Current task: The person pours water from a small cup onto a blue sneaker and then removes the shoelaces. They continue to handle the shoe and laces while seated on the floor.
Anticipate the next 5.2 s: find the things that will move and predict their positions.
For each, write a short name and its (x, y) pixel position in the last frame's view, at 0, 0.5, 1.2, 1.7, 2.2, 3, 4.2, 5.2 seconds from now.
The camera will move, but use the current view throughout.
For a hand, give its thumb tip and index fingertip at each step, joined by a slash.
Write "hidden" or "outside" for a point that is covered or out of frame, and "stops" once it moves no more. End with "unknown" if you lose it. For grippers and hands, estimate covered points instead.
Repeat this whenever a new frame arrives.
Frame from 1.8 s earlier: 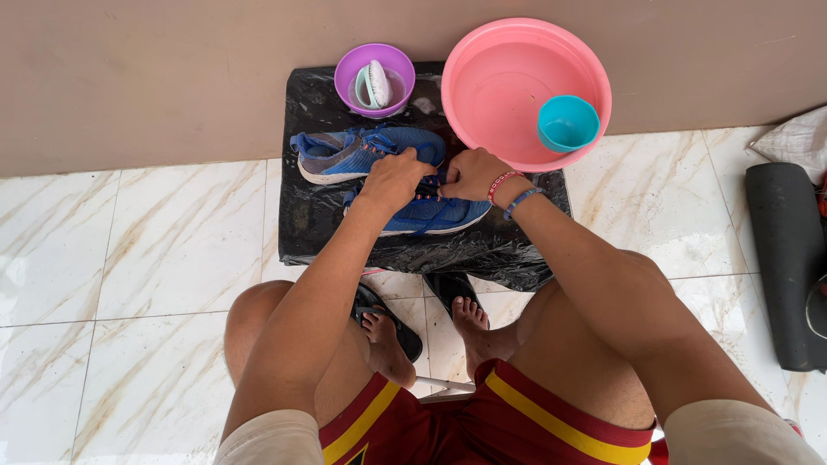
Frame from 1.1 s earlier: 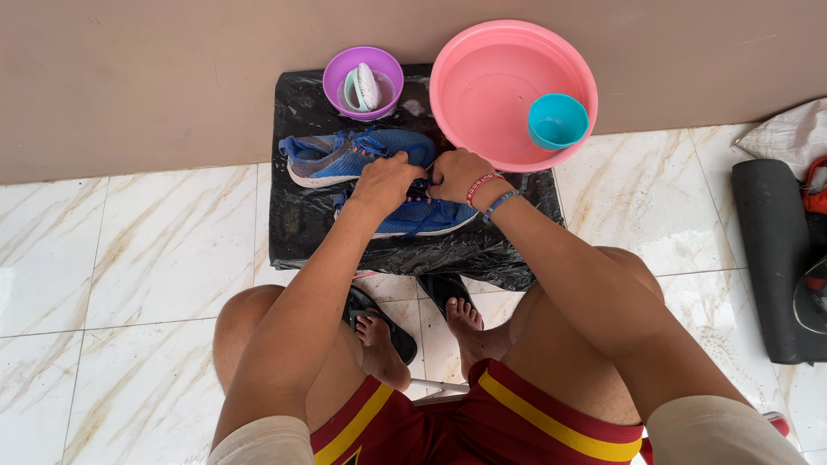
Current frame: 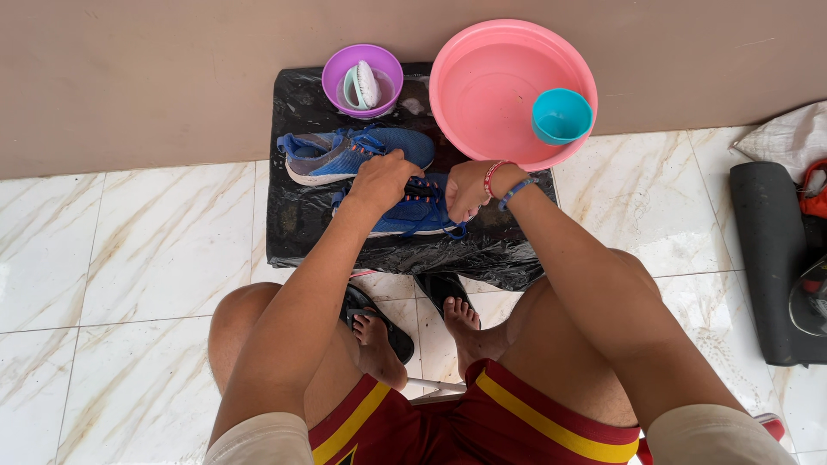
blue shoelace: (437, 204) (447, 181) (470, 174) (486, 179) (426, 193) (418, 187) (434, 180) (424, 170)
left hand: (401, 181)/(419, 175) (402, 176)/(420, 169) (399, 175)/(420, 164) (403, 180)/(418, 168) (404, 175)/(411, 162) (402, 169)/(407, 154) (402, 172)/(410, 153) (424, 150)/(418, 151)
right hand: (455, 221)/(455, 217) (467, 168)/(462, 172) (476, 148)/(472, 152) (449, 162)/(454, 164) (434, 191)/(445, 184) (434, 191)/(435, 187) (438, 161)/(449, 160) (429, 195)/(432, 189)

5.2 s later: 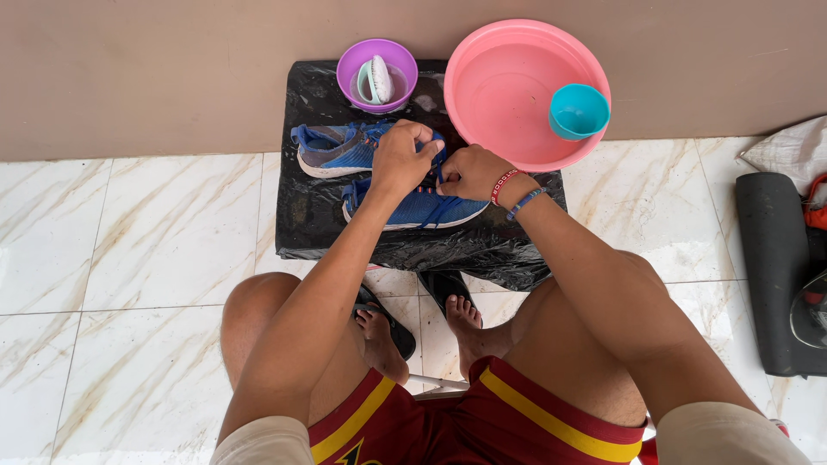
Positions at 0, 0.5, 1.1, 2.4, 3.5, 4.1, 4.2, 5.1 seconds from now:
blue shoelace: (437, 165) (449, 142) (439, 144) (435, 148) (451, 153) (418, 155) (423, 151) (452, 179)
left hand: (438, 145)/(433, 146) (446, 166)/(454, 157) (438, 126)/(446, 122) (438, 151)/(433, 136) (460, 163)/(449, 137) (400, 133)/(402, 129) (410, 126)/(411, 124) (430, 213)/(451, 167)
right hand: (441, 191)/(443, 186) (461, 122)/(456, 129) (443, 168)/(441, 166) (454, 155)/(452, 152) (451, 124)/(443, 116) (455, 177)/(458, 183) (454, 178)/(456, 183) (457, 173)/(463, 179)

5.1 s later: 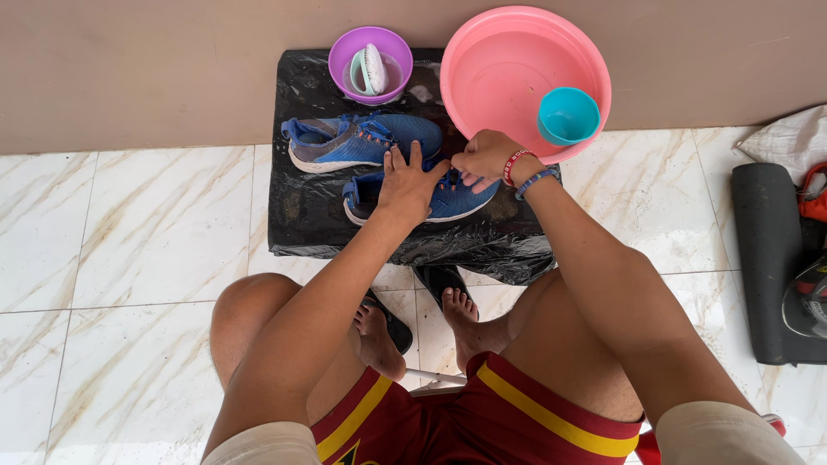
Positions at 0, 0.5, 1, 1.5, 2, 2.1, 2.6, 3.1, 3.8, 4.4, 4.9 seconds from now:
blue shoelace: (448, 174) (460, 163) (478, 146) (503, 131) (477, 137) (469, 149) (447, 150) (455, 149) (454, 137) (514, 102) (608, 55)
left hand: (425, 209)/(446, 161) (423, 201)/(443, 158) (411, 192)/(441, 159) (412, 201)/(436, 155) (456, 190)/(439, 146) (471, 182)/(458, 135) (443, 140)/(450, 137) (442, 162)/(444, 129) (431, 207)/(440, 164) (426, 215)/(443, 143) (416, 209)/(442, 149)
right hand: (453, 168)/(459, 174) (458, 149)/(462, 158) (484, 119)/(483, 131) (532, 92)/(534, 100) (482, 102)/(483, 116) (462, 121)/(470, 134) (461, 127)/(457, 127) (458, 155)/(473, 167) (448, 129)/(462, 147) (526, 64)/(515, 71) (664, 7)/(628, 33)

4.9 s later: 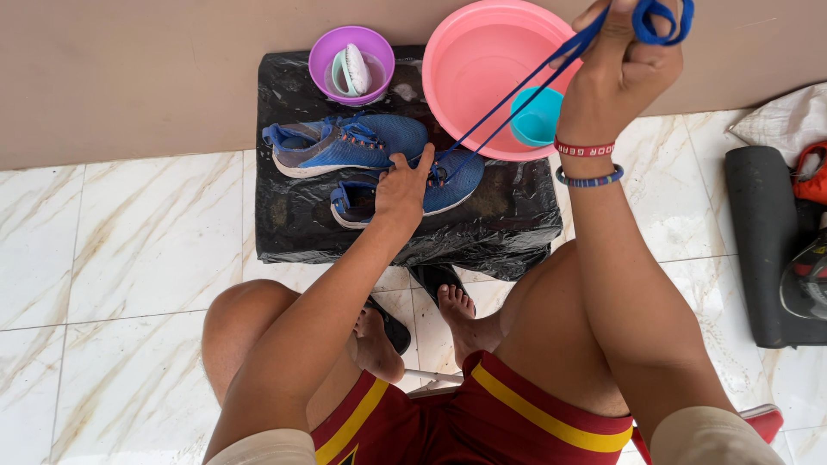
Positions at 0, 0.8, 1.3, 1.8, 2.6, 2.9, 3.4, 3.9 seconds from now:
blue shoelace: (581, 45) (445, 148) (436, 145) (443, 137) (451, 132) (447, 138) (406, 120) (382, 93)
left hand: (405, 208)/(428, 146) (425, 155)/(434, 151) (414, 189)/(411, 166) (426, 206)/(414, 159) (404, 220)/(415, 162) (416, 199)/(384, 184) (395, 123)/(398, 118) (370, 101)/(368, 92)
right hand: outside/(602, 22) (456, 164)/(445, 117) (431, 145)/(449, 157) (441, 123)/(446, 142) (446, 127)/(458, 128) (435, 134)/(440, 127) (423, 119)/(424, 106) (417, 138)/(413, 135)

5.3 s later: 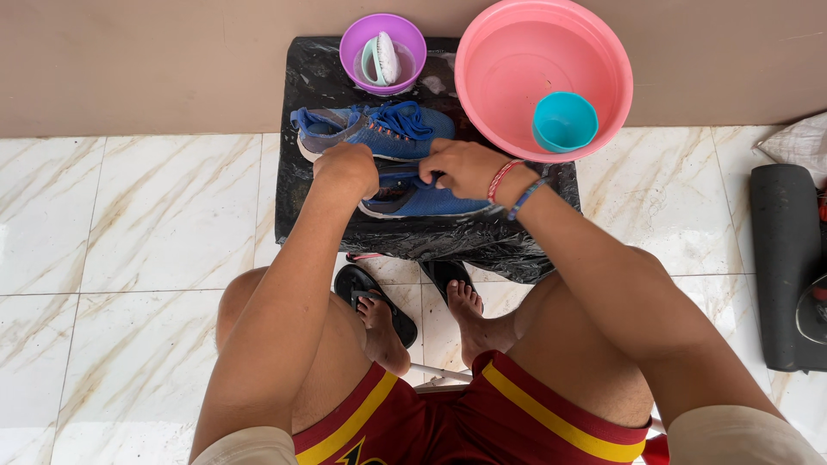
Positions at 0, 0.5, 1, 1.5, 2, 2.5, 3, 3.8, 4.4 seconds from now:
blue sneaker: (426, 194) (436, 193) (439, 192) (440, 193) (443, 188) (445, 190) (447, 190) (444, 194) (440, 193)
dark blue insole with orange logo: hidden (410, 187) (410, 187) (410, 187) (410, 187) (410, 186) (409, 186) (411, 178) (403, 145)
left hand: (365, 187)/(359, 173) (371, 184)/(370, 177) (372, 190)/(370, 178) (374, 185)/(374, 182) (373, 189)/(373, 180) (375, 188)/(378, 178) (376, 185)/(379, 177) (368, 187)/(368, 177) (371, 176)/(369, 164)
right hand: (434, 186)/(431, 182) (449, 177)/(449, 163) (462, 194)/(455, 191) (441, 179)/(447, 183) (427, 185)/(422, 176) (424, 171)/(438, 168) (434, 178)/(440, 173) (438, 169)/(440, 167) (435, 144)/(435, 144)

